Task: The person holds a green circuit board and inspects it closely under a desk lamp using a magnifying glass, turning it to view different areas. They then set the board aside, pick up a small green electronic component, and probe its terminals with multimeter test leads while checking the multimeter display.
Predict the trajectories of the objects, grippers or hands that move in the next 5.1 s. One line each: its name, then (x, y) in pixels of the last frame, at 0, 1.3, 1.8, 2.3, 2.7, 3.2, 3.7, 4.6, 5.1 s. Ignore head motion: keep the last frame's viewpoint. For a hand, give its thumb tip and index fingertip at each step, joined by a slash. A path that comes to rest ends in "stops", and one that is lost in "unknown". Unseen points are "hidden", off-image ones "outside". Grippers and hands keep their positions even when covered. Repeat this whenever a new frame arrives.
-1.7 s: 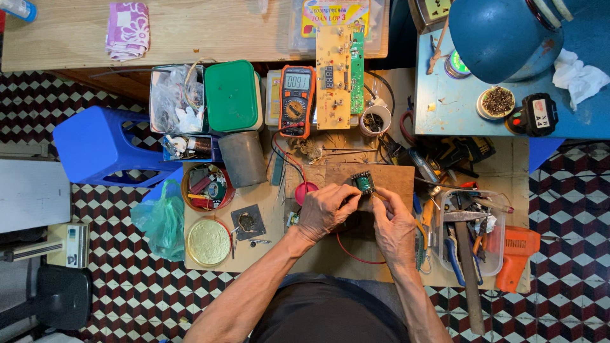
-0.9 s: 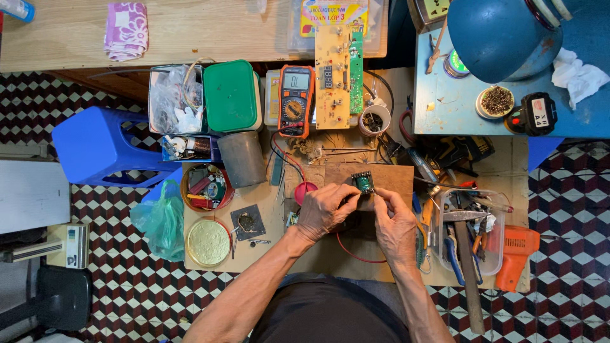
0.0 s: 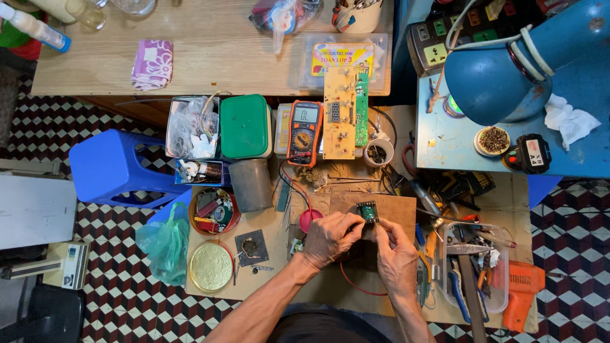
red multimeter test lead: (379, 232) (381, 231) (389, 246) (393, 242) (396, 245) (390, 241) (384, 233) stops
left hand: (361, 227)/(359, 222) (360, 226)/(358, 222) (335, 193)/(325, 179) (310, 142)/(304, 131) (312, 141)/(302, 136) (299, 139)/(297, 133) (358, 228)/(357, 214) (360, 227)/(362, 217) (358, 225)/(353, 208)
right hand: (379, 229)/(378, 221) (380, 229)/(377, 222) (387, 239)/(392, 227) (392, 231)/(393, 225) (397, 234)/(397, 228) (397, 234)/(386, 225) (385, 231)/(384, 218) stops

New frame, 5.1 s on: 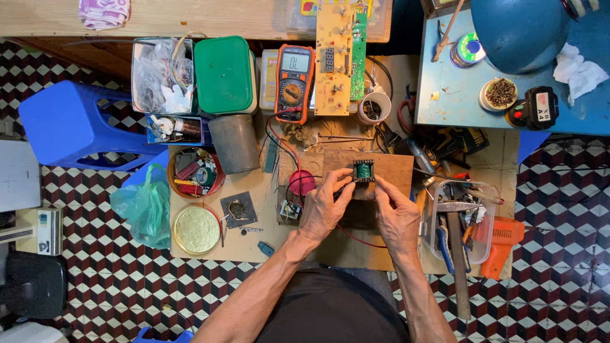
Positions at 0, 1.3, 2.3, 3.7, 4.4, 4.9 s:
black multimeter test lead: (341, 191) (337, 189) (334, 188) (336, 189) (335, 187) (332, 182)

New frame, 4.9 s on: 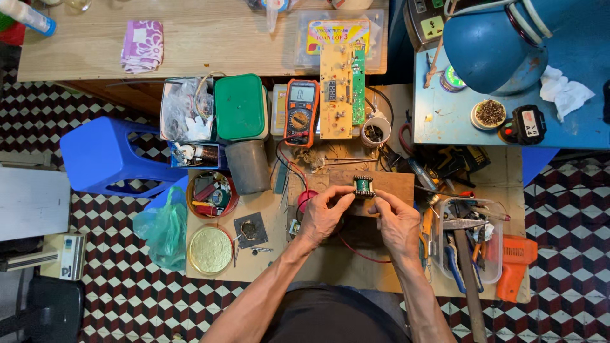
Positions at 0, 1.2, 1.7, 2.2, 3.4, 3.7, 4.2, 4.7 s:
small green transformer component: (363, 187) (370, 190) (383, 186) (383, 186) (379, 191) stops
red multimeter test lead: (379, 204) (387, 208) (396, 209) (395, 210) (393, 211) stops
black multimeter test lead: (338, 200) (343, 198) (358, 196) (358, 198) (357, 205) stops
left hand: (350, 199)/(351, 192) (356, 195)/(360, 189) (373, 197)/(371, 188) (372, 198)/(371, 190) (368, 203)/(369, 196) stops
right hand: (379, 200)/(373, 191) (386, 198)/(382, 189) (397, 202)/(394, 190) (396, 206)/(395, 194) (391, 211)/(390, 198) (392, 211)/(390, 198) (389, 210)/(387, 197) (389, 209)/(385, 196)

